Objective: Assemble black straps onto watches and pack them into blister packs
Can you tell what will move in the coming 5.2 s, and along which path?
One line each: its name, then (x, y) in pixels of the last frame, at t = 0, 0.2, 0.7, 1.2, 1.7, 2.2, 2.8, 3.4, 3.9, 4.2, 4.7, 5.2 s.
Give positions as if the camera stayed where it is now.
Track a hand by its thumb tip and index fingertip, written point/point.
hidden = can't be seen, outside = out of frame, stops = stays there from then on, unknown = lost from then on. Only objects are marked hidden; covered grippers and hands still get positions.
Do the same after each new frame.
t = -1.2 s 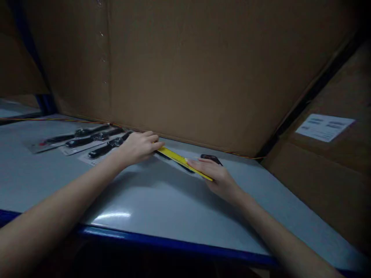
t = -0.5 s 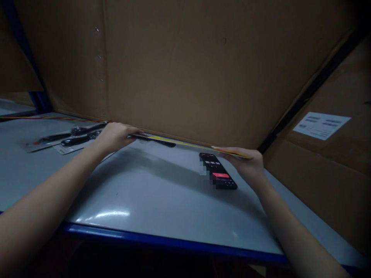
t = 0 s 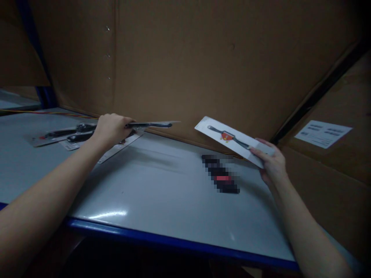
printed backing card with yellow back: (232, 141) (197, 153) (167, 147) stops
clear plastic blister shell: (142, 124) (146, 118) (145, 121) (163, 157) (164, 160) (163, 137) (159, 142) stops
black two-handled spokeshave: (139, 125) (142, 120) (142, 123) (157, 159) (163, 173) (211, 154) (210, 152) (181, 172) (185, 173) (185, 169) (190, 179) (196, 178)
left hand: (133, 128)/(134, 123) (137, 128)/(137, 126) (142, 137)/(142, 139) (147, 170)/(150, 173) (151, 175)/(161, 167) (154, 149)/(154, 136) (157, 148)/(162, 142) (177, 170)/(172, 173) (178, 182)/(184, 166) (180, 170)/(180, 167) (186, 178)/(181, 177) (190, 179)/(193, 178)
right hand: (249, 149)/(256, 141) (217, 154)/(220, 147) (189, 141)/(193, 130) (193, 140)/(176, 146) (185, 174)/(175, 169) (216, 160)/(217, 162) (215, 157)/(210, 160) (196, 178)/(190, 170) (197, 174)/(191, 166) (196, 172)/(190, 172) (192, 176)/(196, 184) (201, 177)/(198, 176)

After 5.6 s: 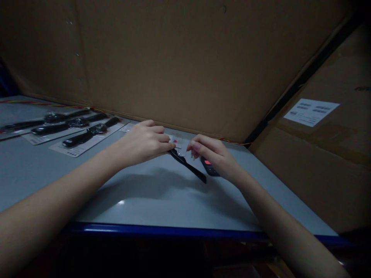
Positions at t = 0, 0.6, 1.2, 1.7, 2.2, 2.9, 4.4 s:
right hand: (190, 147)/(187, 154) (182, 156)/(179, 154) (188, 155)/(182, 158) (186, 156)/(181, 157) (191, 152)/(179, 155) (189, 153)/(179, 155) (180, 154)/(176, 154)

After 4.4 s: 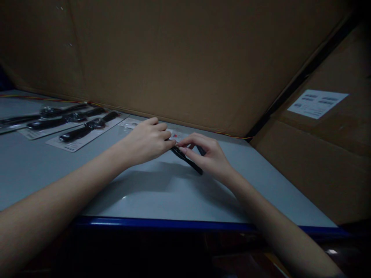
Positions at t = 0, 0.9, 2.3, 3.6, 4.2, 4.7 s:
black two-handled spokeshave: (177, 151) (176, 150) (176, 150) (177, 150) (169, 143) (173, 145)
small silver thumbscrew: hidden hidden (180, 147) (182, 146) (190, 153) (189, 154)
left hand: (170, 145)/(170, 145) (170, 144)/(168, 145) (170, 144)/(169, 144) (170, 143)/(169, 144) (162, 139)/(162, 137) (168, 139)/(166, 138)
right hand: (183, 149)/(179, 148) (183, 151)/(182, 152) (182, 150)/(183, 143) (187, 147)/(186, 142) (193, 153)/(188, 151) (182, 152)/(179, 142)

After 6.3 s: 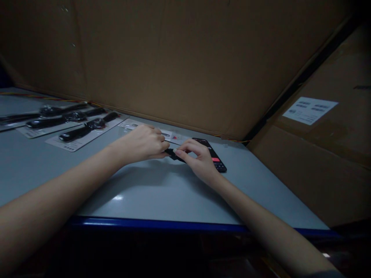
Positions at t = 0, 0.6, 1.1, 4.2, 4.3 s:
black two-handled spokeshave: (172, 154) (175, 157) (173, 143) (153, 145) (153, 145)
black blade and cap plate: hidden (179, 156) (193, 141) (172, 155) (172, 155)
printed backing card with yellow back: (88, 130) (88, 130) (88, 130) (106, 110) (118, 115)
clear plastic blister shell: (90, 127) (90, 127) (90, 127) (103, 109) (115, 113)
black two-handled spokeshave: (94, 125) (94, 125) (94, 125) (101, 110) (105, 112)
left hand: (167, 154)/(159, 150) (172, 160)/(161, 152) (167, 147)/(158, 140) (118, 99)/(119, 115) (129, 101)/(132, 120)
right hand: (175, 151)/(178, 158) (178, 149)/(182, 158) (199, 135)/(197, 142) (187, 145)/(183, 148) (187, 143)/(183, 145)

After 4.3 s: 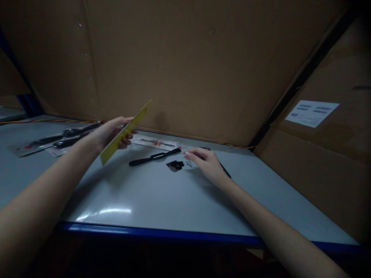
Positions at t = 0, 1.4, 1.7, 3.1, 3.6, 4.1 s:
printed backing card with yellow back: (125, 134) (173, 158) (184, 153) (187, 133) (178, 134) (167, 136)
clear plastic blister shell: (122, 132) (168, 158) (160, 161) (143, 131) (164, 141) (154, 129)
black two-handled spokeshave: (115, 132) (165, 157) (158, 160) (138, 130) (159, 141) (198, 145)
left hand: (134, 121)/(137, 136) (155, 171)/(158, 162) (149, 173)/(153, 169) (138, 141)/(133, 140) (155, 149)/(155, 151) (148, 138)/(146, 134)
right hand: (187, 154)/(183, 156) (206, 140)/(204, 144) (218, 137)/(216, 138) (201, 120)/(197, 123) (175, 142)/(170, 134) (203, 142)/(202, 140)

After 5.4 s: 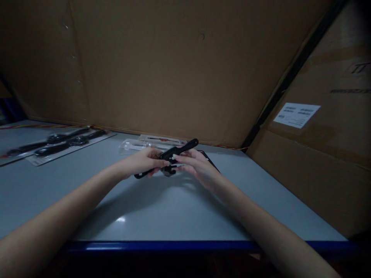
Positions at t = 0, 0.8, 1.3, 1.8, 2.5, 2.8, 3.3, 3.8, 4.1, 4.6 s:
left hand: (172, 165)/(170, 167) (167, 164)/(168, 165) (166, 162)/(164, 164) (167, 164)/(162, 166) stops
right hand: (175, 157)/(176, 152) (172, 162)/(177, 167) (181, 158)/(182, 157) (176, 162)/(175, 162) (177, 161)/(176, 158) (179, 161)/(178, 161) (180, 162)/(171, 161) (183, 160)/(172, 157) (182, 161)/(171, 163) (182, 160)/(170, 160)

